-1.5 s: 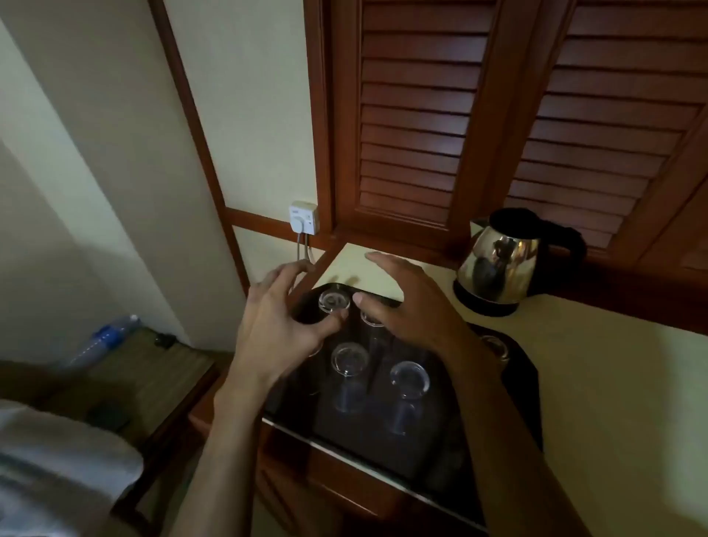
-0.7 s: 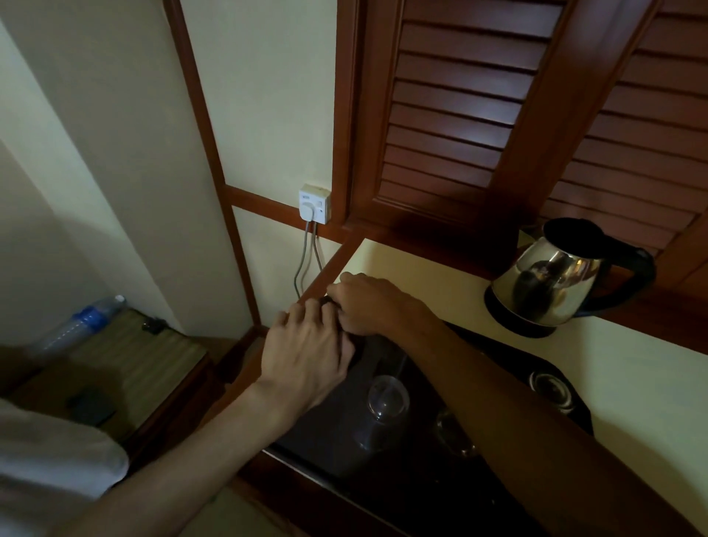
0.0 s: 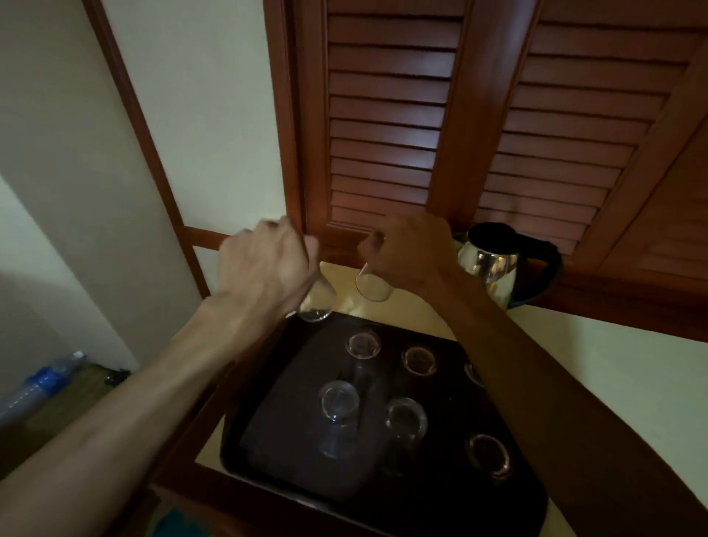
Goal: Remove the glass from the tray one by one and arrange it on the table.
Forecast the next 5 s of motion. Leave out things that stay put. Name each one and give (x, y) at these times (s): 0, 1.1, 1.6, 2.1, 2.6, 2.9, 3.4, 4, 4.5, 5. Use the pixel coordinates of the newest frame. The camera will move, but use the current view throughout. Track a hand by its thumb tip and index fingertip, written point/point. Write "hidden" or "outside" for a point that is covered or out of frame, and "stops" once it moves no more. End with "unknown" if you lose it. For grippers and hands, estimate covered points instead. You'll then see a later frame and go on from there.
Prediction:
clear drinking glass: (311, 295) outside (677, 469) (649, 486) (651, 490) (663, 493) (655, 485) stops
clear drinking glass: (378, 277) (702, 364) (669, 387) (621, 391) stops
clear drinking glass: (340, 419) (340, 419) (340, 419) (340, 419) (340, 419) (340, 419) (340, 419) hidden hidden (327, 292)
clear drinking glass: (363, 361) (363, 361) (363, 361) (363, 361) (363, 361) (363, 361) (363, 361) (352, 343) (374, 308) (398, 271)
left hand: (307, 225)/(287, 246) outside outside/(676, 461) (694, 524)/(636, 459) (689, 533)/(647, 472) outside/(659, 464) (628, 395)/(576, 376) (367, 369)/(343, 364) (338, 357)/(323, 331) (281, 250)/(303, 271)
right hand: (369, 232)/(384, 251) outside/(686, 368) outside/(644, 371) (616, 422)/(623, 374) (622, 425)/(626, 379) (683, 406)/(669, 350) (576, 344)/(563, 289) (346, 343)/(329, 322) (325, 318)/(332, 312) (429, 224)/(426, 254)

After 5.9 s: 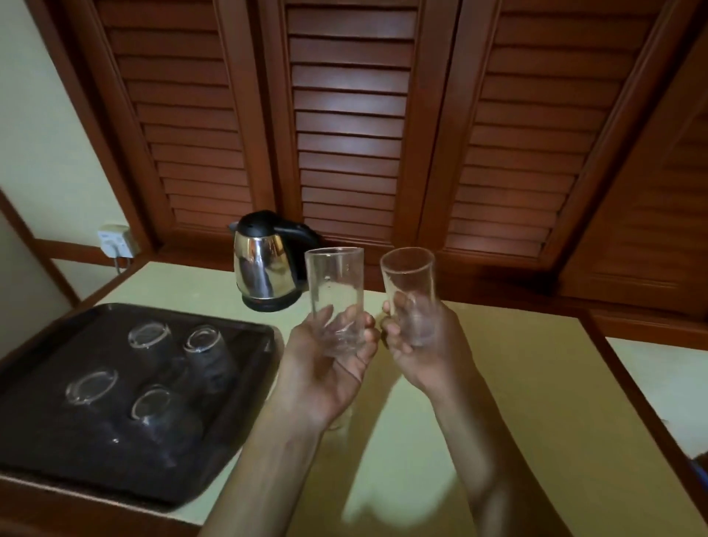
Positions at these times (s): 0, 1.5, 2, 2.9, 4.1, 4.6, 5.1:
clear drinking glass: (336, 299) (407, 427) (409, 427) (409, 428) (396, 432) stops
clear drinking glass: (412, 296) (403, 352) (404, 350) (410, 351) (393, 353) stops
clear drinking glass: (159, 351) (159, 351) (159, 351) (159, 351) (159, 351) (150, 334) (154, 305)
left hand: (335, 305)/(360, 309) (450, 448)/(409, 416) (439, 461)/(413, 415) (438, 466)/(411, 426) (165, 331)/(139, 293) (116, 349)/(115, 350) (103, 336)/(98, 340)
right hand: (407, 291)/(393, 297) (405, 377)/(417, 349) (397, 381)/(412, 349) (407, 376)/(416, 354) (189, 301)/(212, 260) (115, 329)/(125, 313) (126, 313)/(134, 308)

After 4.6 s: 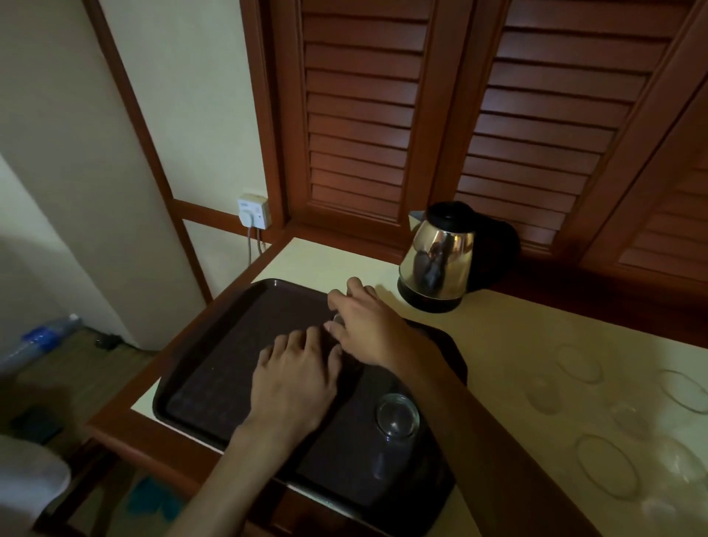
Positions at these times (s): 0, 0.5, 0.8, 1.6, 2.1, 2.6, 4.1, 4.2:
clear drinking glass: hidden hidden (302, 296) (603, 296) (703, 340) outside hidden (655, 498)
clear drinking glass: (343, 326) (359, 296) (368, 278) outside outside (691, 382) (627, 396) (623, 394)
left hand: (338, 344)/(323, 341) (316, 325)/(302, 326) (262, 246)/(274, 276) (672, 332)/outside outside outside unknown
right hand: (327, 319)/(329, 301) (325, 300)/(325, 294) (395, 229)/(391, 247) outside outside outside outside outside

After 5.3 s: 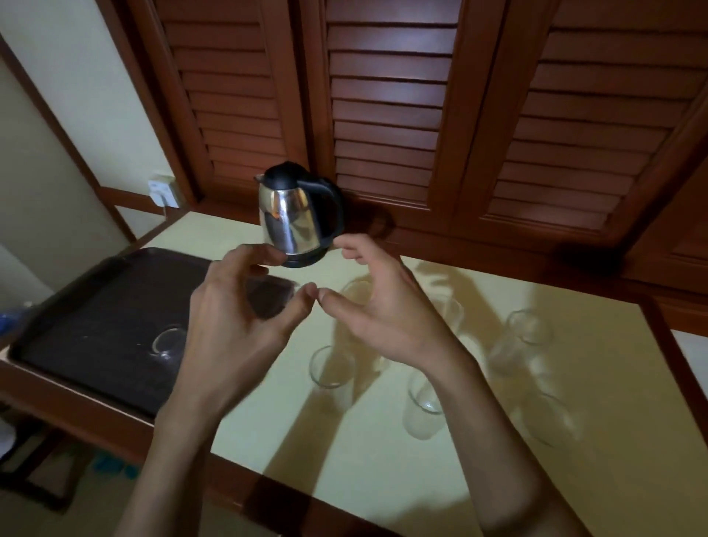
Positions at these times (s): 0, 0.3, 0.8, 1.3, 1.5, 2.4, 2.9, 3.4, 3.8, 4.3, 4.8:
clear drinking glass: (177, 354) (170, 347) (158, 333) (146, 319) (141, 313) (435, 264) (660, 341) outside outside (705, 464) (682, 466)
clear drinking glass: (231, 305) (231, 305) (224, 279) (218, 289) (216, 293) (637, 278) outside (698, 348) outside (646, 356) (623, 360)
left hand: (315, 290)/(290, 259) (215, 291)/(197, 268) (189, 293)/(182, 277) (176, 299)/(166, 317) (150, 267)/(158, 283) (434, 278)/(461, 255) (631, 332)/(665, 325) (689, 337)/outside outside/(689, 361) outside/(699, 442) outside/(655, 429)
right hand: (319, 290)/(333, 238) (220, 281)/(231, 246) (196, 279)/(206, 262) (198, 268)/(212, 277) (206, 249)/(213, 268) (638, 266)/(628, 254) outside outside/(672, 338) outside/(680, 342) (637, 382)/(655, 349) (606, 381)/(634, 350)

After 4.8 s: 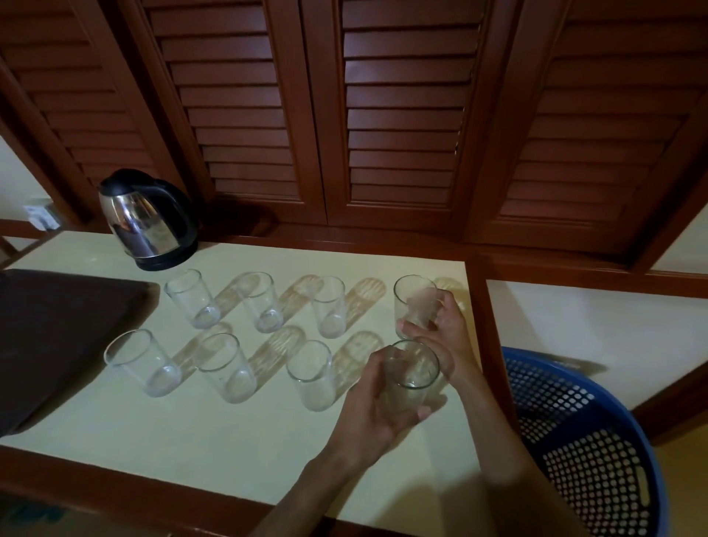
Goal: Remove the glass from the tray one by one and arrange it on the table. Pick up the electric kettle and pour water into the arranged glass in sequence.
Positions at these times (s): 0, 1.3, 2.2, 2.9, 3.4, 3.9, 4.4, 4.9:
clear drinking glass: (407, 379) (414, 386) (388, 396) stops
clear drinking glass: (416, 307) (422, 311) (378, 325) stops
steel electric kettle with black handle: (146, 218) (146, 218) (146, 218) (146, 218) (146, 215) (84, 125) (57, 157) (55, 226)
left hand: (432, 408)/(402, 355) (433, 421)/(413, 382) (228, 201)/(219, 184) (137, 229)/(95, 195) (148, 224)/(110, 190) outside/(75, 142) outside/(62, 160) outside/(60, 227)
right hand: (395, 326)/(420, 296) (402, 334)/(418, 302) (246, 215)/(269, 178) (127, 193)/(162, 194) (163, 165)/(169, 197) (101, 47)/(89, 68) (8, 20)/(31, 127) (42, 80)/(55, 230)

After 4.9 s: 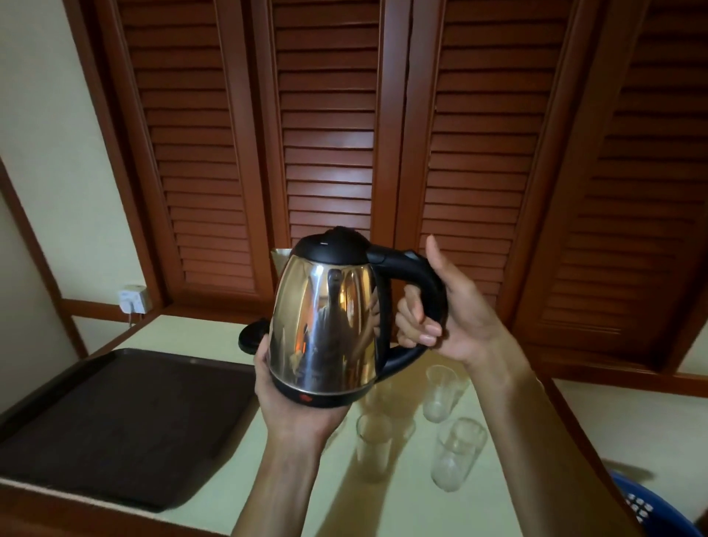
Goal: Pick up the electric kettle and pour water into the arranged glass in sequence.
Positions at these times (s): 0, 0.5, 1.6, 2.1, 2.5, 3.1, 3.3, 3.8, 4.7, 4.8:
clear drinking glass: (301, 438) (301, 438) (301, 438) (301, 438) (300, 433) (293, 400) (290, 400) (284, 410) stops
steel electric kettle with black handle: (329, 319) (320, 351) (328, 345) (353, 340) (356, 356) (375, 378) (379, 375) (388, 368) stops
left hand: (281, 329)/(327, 320) (268, 361)/(318, 351) (278, 355)/(326, 350) (316, 438)/(294, 373) (330, 464)/(310, 427) (311, 412)/(292, 398) (311, 409)/(291, 400) (301, 420)/(285, 411) (300, 425)/(289, 412) (306, 419)/(290, 408)
right hand: (415, 248)/(411, 325) (411, 286)/(425, 363) (392, 283)/(402, 347) (422, 274)/(426, 331) (413, 276)/(418, 333) (357, 283)/(395, 324) (354, 280)/(394, 322) (360, 264)/(381, 292) (366, 263)/(391, 297) (370, 264)/(393, 295)

